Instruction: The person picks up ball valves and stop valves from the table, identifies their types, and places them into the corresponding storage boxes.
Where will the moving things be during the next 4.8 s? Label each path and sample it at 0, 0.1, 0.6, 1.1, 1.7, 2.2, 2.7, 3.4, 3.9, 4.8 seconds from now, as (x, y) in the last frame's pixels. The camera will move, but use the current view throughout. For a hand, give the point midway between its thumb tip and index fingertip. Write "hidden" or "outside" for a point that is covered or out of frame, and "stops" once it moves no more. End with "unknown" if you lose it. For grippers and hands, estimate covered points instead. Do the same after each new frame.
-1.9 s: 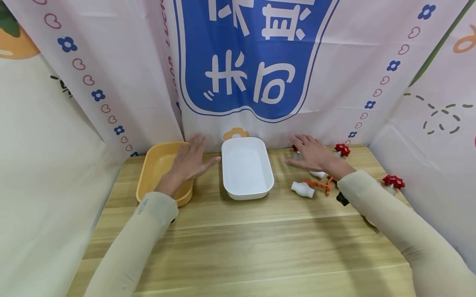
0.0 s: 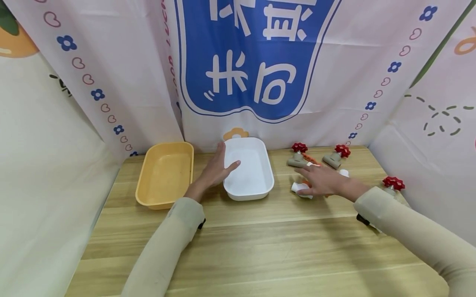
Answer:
white ball valve with orange handle: (301, 189) (301, 189) (301, 189) (301, 189) (300, 189) (299, 187) (299, 185) (295, 173) (289, 163) (271, 149)
right hand: (289, 180) (289, 181) (288, 186) (288, 187) (289, 187) (289, 186) (290, 185) (286, 172) (280, 164) (263, 152)

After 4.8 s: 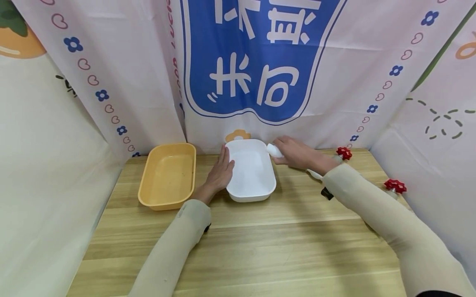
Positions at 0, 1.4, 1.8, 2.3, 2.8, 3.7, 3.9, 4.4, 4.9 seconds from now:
white ball valve with orange handle: (274, 151) (252, 146) (249, 146) (244, 147) (239, 150) (236, 156) (236, 156) (241, 158) (241, 158)
right hand: (265, 153) (243, 148) (239, 148) (236, 150) (231, 153) (230, 159) (231, 156) (234, 152) (237, 150)

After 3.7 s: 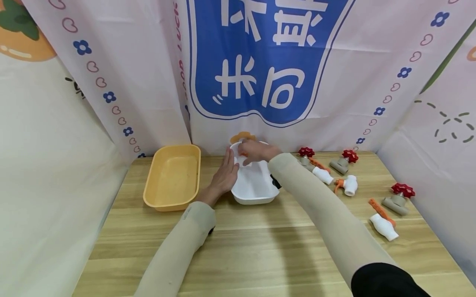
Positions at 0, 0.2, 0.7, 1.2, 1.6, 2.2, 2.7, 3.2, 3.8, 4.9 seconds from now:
right hand: (235, 160) (235, 157) (239, 154) (242, 152) (248, 152) (258, 152) (269, 153) (278, 154) (290, 157) (305, 166)

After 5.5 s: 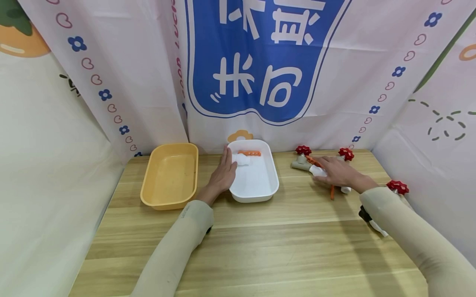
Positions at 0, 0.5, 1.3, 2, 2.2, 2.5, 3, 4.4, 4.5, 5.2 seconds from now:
white ball valve with orange handle: (317, 169) (317, 169) (316, 170) (316, 170) (316, 169) (319, 168) (323, 166) (308, 159) (307, 159) (292, 159)
right hand: (306, 168) (305, 168) (303, 169) (304, 170) (306, 171) (310, 171) (313, 169) (298, 163) (297, 163) (282, 163)

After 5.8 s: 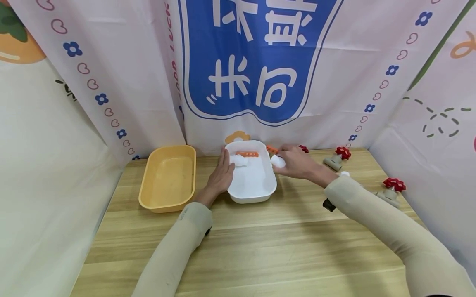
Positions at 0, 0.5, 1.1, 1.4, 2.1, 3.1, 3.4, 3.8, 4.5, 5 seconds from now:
white ball valve with orange handle: (277, 159) (271, 159) (263, 159) (259, 159) (253, 158) (250, 159) (249, 160) (249, 161) (257, 167) (257, 167)
right hand: (268, 164) (263, 163) (254, 163) (251, 164) (246, 164) (243, 166) (243, 166) (239, 161) (246, 159) (260, 158)

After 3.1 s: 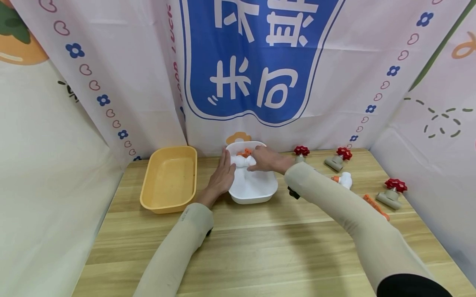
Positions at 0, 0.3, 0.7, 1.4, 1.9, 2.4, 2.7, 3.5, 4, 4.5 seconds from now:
white ball valve with orange handle: (251, 160) (250, 160) (250, 162) (258, 168) stops
right hand: (244, 166) (244, 166) (240, 162) (248, 160) (261, 159) (276, 160) (284, 162) (306, 166) (319, 168) (325, 173)

